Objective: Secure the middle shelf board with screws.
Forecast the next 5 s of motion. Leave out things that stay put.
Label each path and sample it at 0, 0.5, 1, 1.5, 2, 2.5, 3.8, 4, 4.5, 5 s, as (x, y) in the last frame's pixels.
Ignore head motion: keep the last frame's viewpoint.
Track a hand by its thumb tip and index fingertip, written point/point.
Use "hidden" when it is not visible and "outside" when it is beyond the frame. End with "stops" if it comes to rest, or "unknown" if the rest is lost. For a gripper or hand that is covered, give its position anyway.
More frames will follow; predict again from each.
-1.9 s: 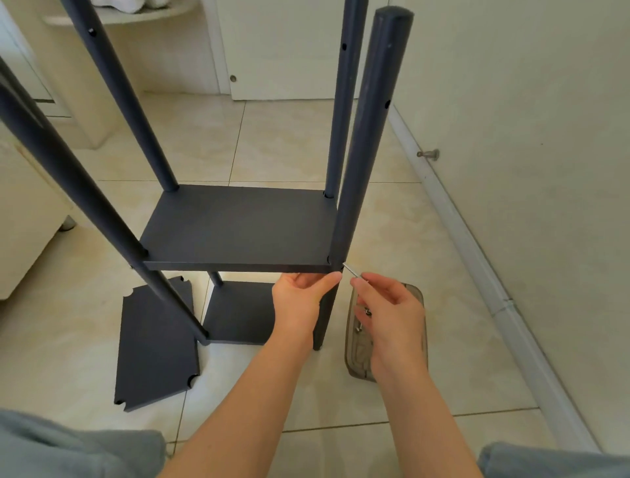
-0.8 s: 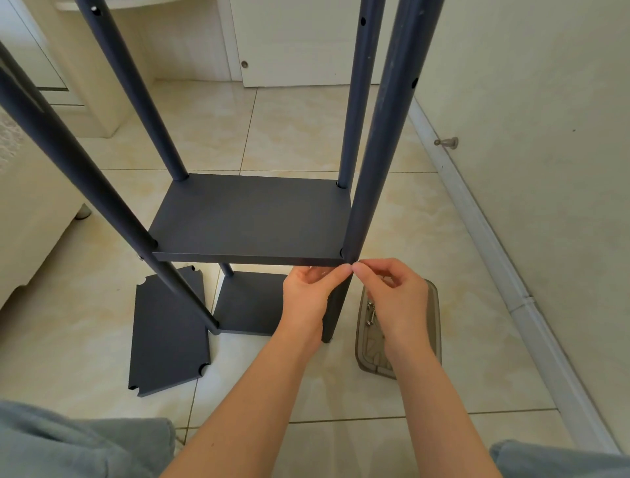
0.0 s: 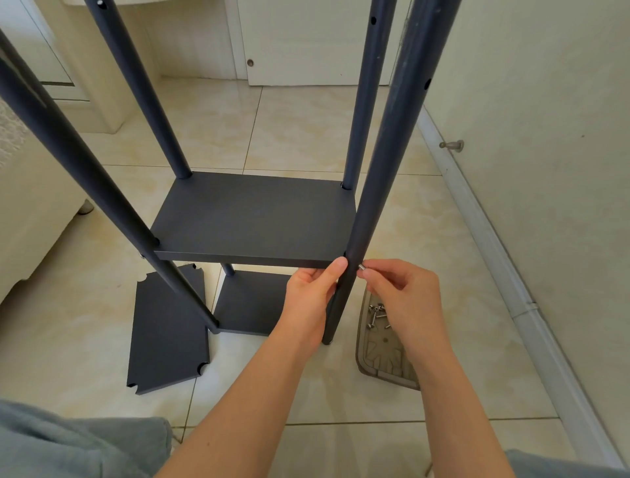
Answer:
silver screw: (361, 267) (362, 270) (347, 254) (346, 255) (346, 256) (346, 257) hidden hidden hidden hidden
left hand: (341, 259)/(346, 257) (340, 259)/(347, 257) (341, 258)/(347, 257) (338, 257)/(344, 257) (338, 256)/(347, 258) (339, 260)/(346, 260) (348, 259)/(331, 260) (366, 274)/(344, 248) (360, 265)/(343, 248) (358, 271)/(338, 233)
right hand: (366, 268)/(362, 260) (362, 269)/(364, 265) (360, 267)/(357, 241) (351, 265)/(351, 245) (352, 265)/(354, 246) (353, 265)/(358, 246) (352, 267)/(336, 238) (354, 267)/(341, 246) (345, 240)/(336, 248) (346, 240)/(335, 250)

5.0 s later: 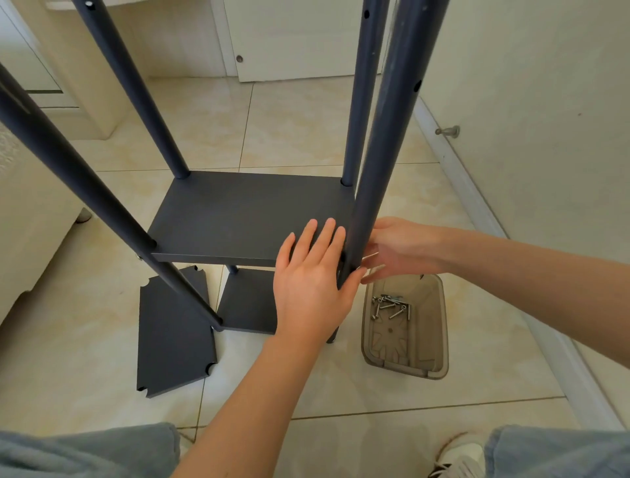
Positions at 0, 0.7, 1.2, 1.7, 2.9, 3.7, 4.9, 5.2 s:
dark four-post shelf rack: (256, 217) (262, 216) (272, 216) (276, 217) (255, 210) (167, 182) (126, 277) (125, 275)
small silver nut: hidden hidden (376, 316) hidden hidden hidden (173, 254) (172, 256)
left hand: (360, 264)/(337, 227) (359, 255)/(340, 235) (359, 257)/(341, 235) (356, 258)/(342, 235) (359, 246)/(341, 226) (189, 148)/(173, 148) (127, 289)/(127, 287) (126, 285)/(133, 302)
right hand: (346, 234)/(336, 244) (402, 305)/(403, 316) (382, 321)/(373, 315) (377, 322)/(374, 318) (344, 251)/(337, 254) (233, 158)/(232, 162) (165, 253)/(170, 255) (166, 256)/(169, 258)

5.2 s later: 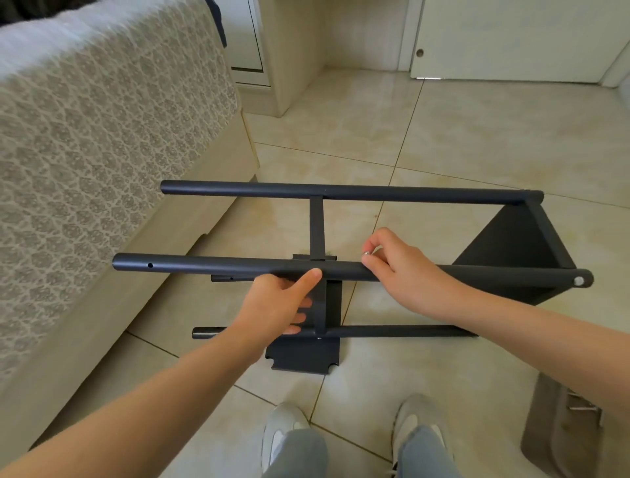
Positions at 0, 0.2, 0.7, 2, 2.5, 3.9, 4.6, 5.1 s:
dark four-post shelf rack: (318, 258) (318, 257) (318, 254) (323, 254) (323, 247) (334, 251) (338, 266) (342, 262)
small silver nut: (367, 254) (366, 256) (359, 214) (342, 178) (349, 225) (351, 178) (367, 194) (359, 257)
left hand: (317, 270)/(313, 286) (321, 269)/(286, 306) (324, 275)/(322, 209) (332, 271)/(344, 217) (330, 265)/(342, 219) (344, 269)/(361, 219) (356, 292)/(367, 241) (353, 288)/(366, 239)
right hand: (363, 253)/(362, 254) (360, 255)/(361, 257) (359, 210)/(359, 209) (338, 178)/(342, 175) (348, 220)/(350, 219) (351, 176)/(351, 175) (364, 195)/(364, 192) (360, 260)/(351, 257)

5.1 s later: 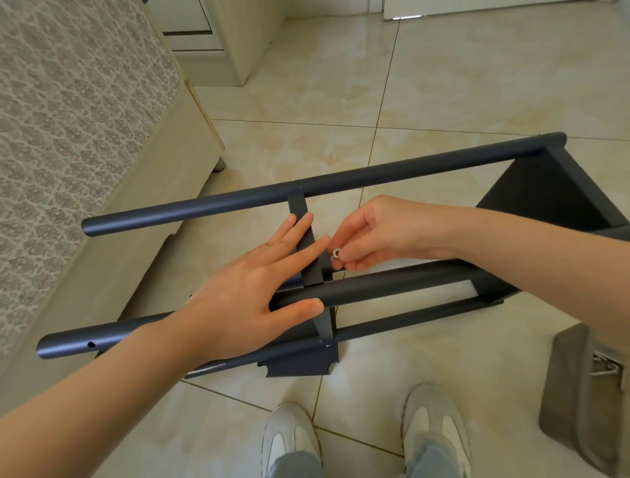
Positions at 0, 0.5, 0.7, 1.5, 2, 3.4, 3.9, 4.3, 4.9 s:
dark four-post shelf rack: (311, 270) (312, 283) (315, 300) (319, 317) (319, 317) (317, 306) (317, 301) stops
silver screw: hidden hidden hidden (341, 391) (332, 391) (331, 380) (331, 372) stops
left hand: (328, 304)/(340, 234) (328, 332)/(338, 257) (329, 353)/(339, 275) (338, 384)/(343, 302) (336, 389)/(341, 308) (336, 379)/(340, 299) (336, 372)/(340, 294) stops
right hand: (338, 257)/(328, 254) (329, 295)/(320, 300) (329, 307)/(319, 309) (327, 340)/(312, 346) (324, 347)/(313, 357) (324, 338)/(314, 344) (324, 332)/(316, 339) (325, 329)/(318, 336) (326, 330)/(321, 339)

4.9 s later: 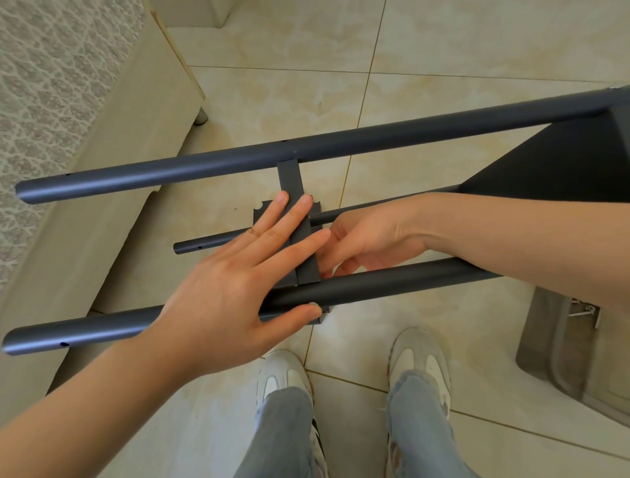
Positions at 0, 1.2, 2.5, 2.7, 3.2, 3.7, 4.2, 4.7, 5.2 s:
dark four-post shelf rack: (301, 237) (302, 250) (304, 255) (304, 253) stops
silver screw: (315, 304) (318, 323) (319, 332) (318, 330) (318, 328) stops
left hand: (320, 303)/(326, 228) (323, 322)/(327, 259) (326, 333)/(330, 263) (324, 331)/(329, 259) (323, 329)/(327, 257) (324, 330)/(328, 257) (323, 327)/(327, 254) stops
right hand: (313, 272)/(308, 282) (311, 289)/(318, 297) (313, 295)/(319, 304) (315, 293)/(318, 302) (312, 291)/(317, 300) (312, 292)/(315, 303) (310, 289)/(307, 299) stops

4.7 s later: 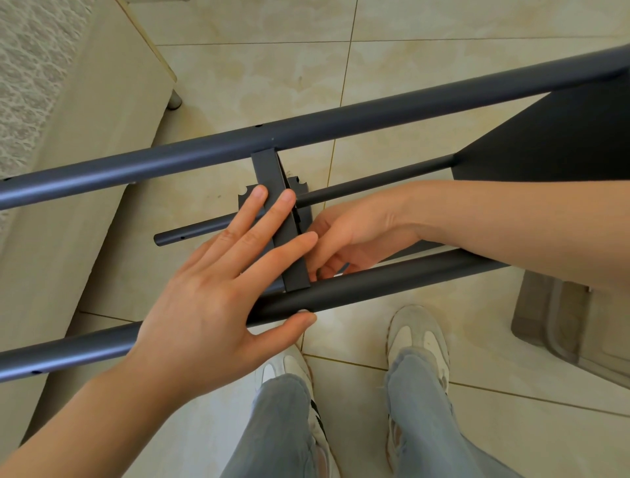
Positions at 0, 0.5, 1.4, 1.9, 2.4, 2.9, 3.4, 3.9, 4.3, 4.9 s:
dark four-post shelf rack: (285, 232) (284, 232) (287, 241) (277, 222) (276, 227) (276, 208) (236, 98) outside outside outside
silver screw: (304, 311) (304, 312) (296, 286) (284, 231) (284, 228) (284, 198) (290, 36) (386, 19) (403, 165) (459, 148)
left hand: (310, 310)/(310, 234) (310, 312)/(310, 235) (306, 287)/(304, 212) (246, 269)/(244, 213) (193, 257)/(202, 252) (179, 213)/(193, 210) outside unknown
right hand: (298, 273)/(292, 285) (299, 273)/(293, 284) (311, 258)/(324, 273) (311, 219)/(313, 217) (339, 217)/(312, 201) (347, 181)/(330, 173) (374, 73)/(356, 46) (436, 116)/(433, 88) outside outside

